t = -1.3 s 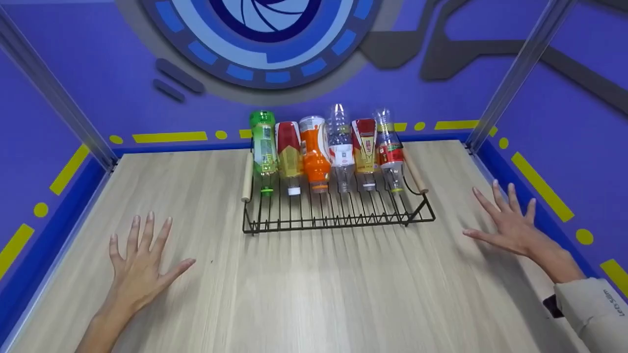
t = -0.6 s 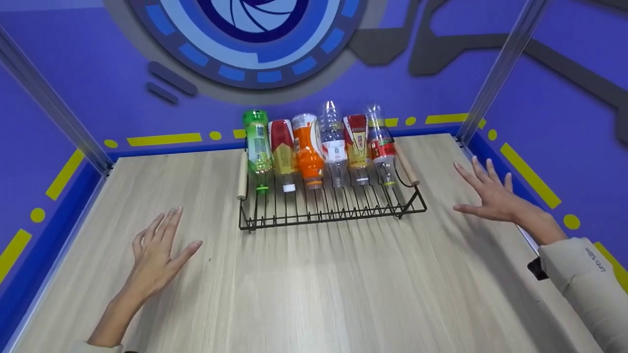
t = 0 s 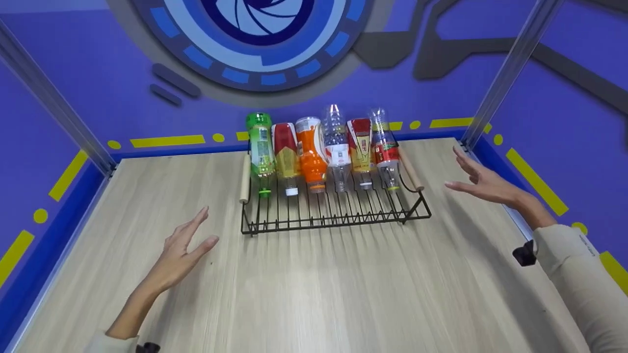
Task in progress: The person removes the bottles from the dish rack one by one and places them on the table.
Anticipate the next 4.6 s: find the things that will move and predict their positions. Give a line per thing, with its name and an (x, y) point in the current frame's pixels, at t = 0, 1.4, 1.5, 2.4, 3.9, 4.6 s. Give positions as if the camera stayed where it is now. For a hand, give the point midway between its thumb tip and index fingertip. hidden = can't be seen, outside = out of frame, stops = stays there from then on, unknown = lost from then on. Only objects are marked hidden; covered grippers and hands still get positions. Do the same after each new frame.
left hand: (216, 227) (254, 224) (253, 223) (250, 204) stops
right hand: (452, 170) (394, 144) (393, 143) (389, 152) (389, 151) (384, 153)

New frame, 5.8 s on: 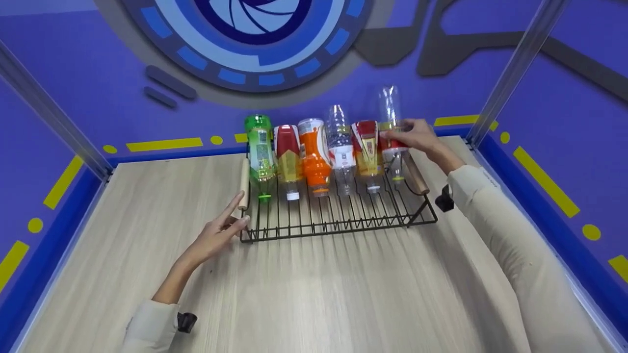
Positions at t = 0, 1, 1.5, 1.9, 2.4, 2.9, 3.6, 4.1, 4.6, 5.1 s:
clear cola bottle with red label: (392, 135) (394, 144) (375, 175) (364, 223) (359, 261) (353, 285) (350, 293) (337, 297) (305, 286) (265, 257)
left hand: (249, 209) (251, 209) (247, 216) (244, 224) (255, 238) (308, 286) (319, 298) (307, 298) (278, 288) (249, 270)
right hand: (391, 136) (392, 140) (377, 175) (363, 223) (356, 259) (350, 285) (344, 294) (350, 269) (402, 186) (418, 177)

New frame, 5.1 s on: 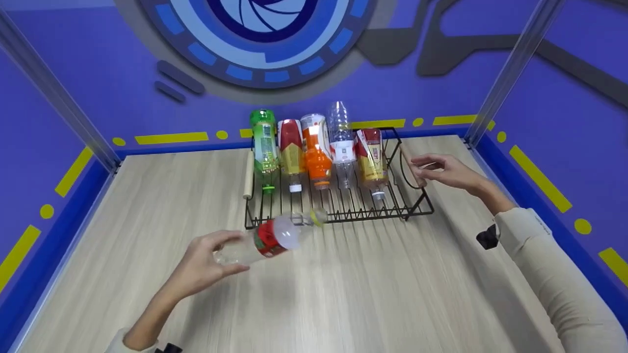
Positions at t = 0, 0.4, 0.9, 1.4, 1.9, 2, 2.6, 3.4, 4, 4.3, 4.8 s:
clear cola bottle with red label: (268, 240) (236, 209) (205, 183) (207, 167) (217, 174) (220, 174) stops
left hand: (252, 254) (232, 232) (218, 209) (223, 191) (229, 192) (232, 194) (233, 195) (241, 214) (254, 209) stops
right hand: (416, 171) (415, 174) (415, 173) (416, 173) (416, 172) (416, 172) (417, 173) (416, 172) (417, 171) (414, 172) (406, 158)

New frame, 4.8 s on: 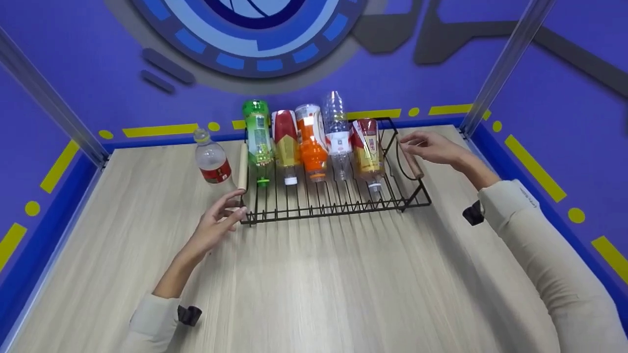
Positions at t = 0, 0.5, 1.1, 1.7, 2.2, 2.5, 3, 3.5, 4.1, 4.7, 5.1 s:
red and gold iced tea bottle: (368, 153) (368, 153) (367, 151) (368, 150) (374, 134) (373, 126) (347, 158) (333, 195) (321, 229) (314, 243) (311, 242)
left hand: (248, 204) (249, 204) (249, 204) (249, 204) (250, 204) (249, 204) (250, 204) (249, 203) (267, 217) (297, 248) (300, 248)
right hand: (403, 149) (382, 155) (371, 166) (372, 164) (384, 145) (385, 140) (368, 168) (355, 199) (342, 229) (336, 242) (335, 241)

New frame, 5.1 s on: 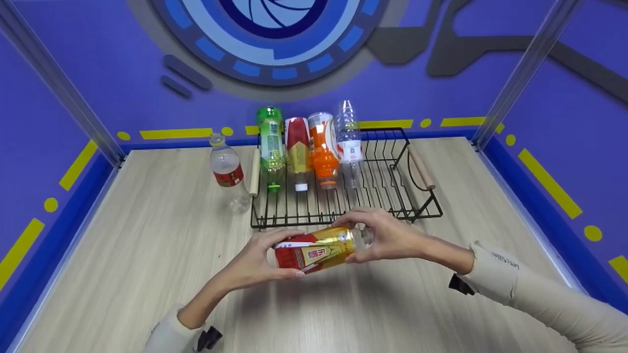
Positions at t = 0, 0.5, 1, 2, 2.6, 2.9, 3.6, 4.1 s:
red and gold iced tea bottle: (321, 249) (321, 246) (310, 245) (281, 226) (254, 207) (241, 200) (207, 188) (177, 184)
left hand: (309, 254) (309, 251) (297, 250) (269, 235) (246, 223) (233, 218) (203, 210) (182, 204)
right hand: (345, 249) (345, 245) (379, 192) (423, 175) stops

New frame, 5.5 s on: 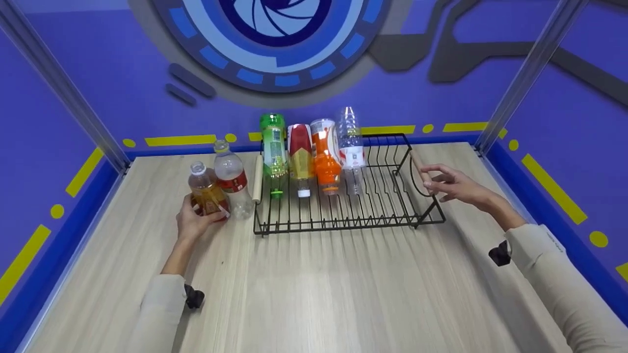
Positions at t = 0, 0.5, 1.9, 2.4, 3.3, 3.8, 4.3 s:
clear water bottle with white label: (351, 151) (351, 151) (351, 151) (351, 151) (351, 151) (357, 146) (373, 134)
left hand: (214, 205) (208, 215) (265, 223) stops
right hand: (426, 180) (426, 180) (409, 165) (372, 163) (350, 172) (362, 165) (377, 154)

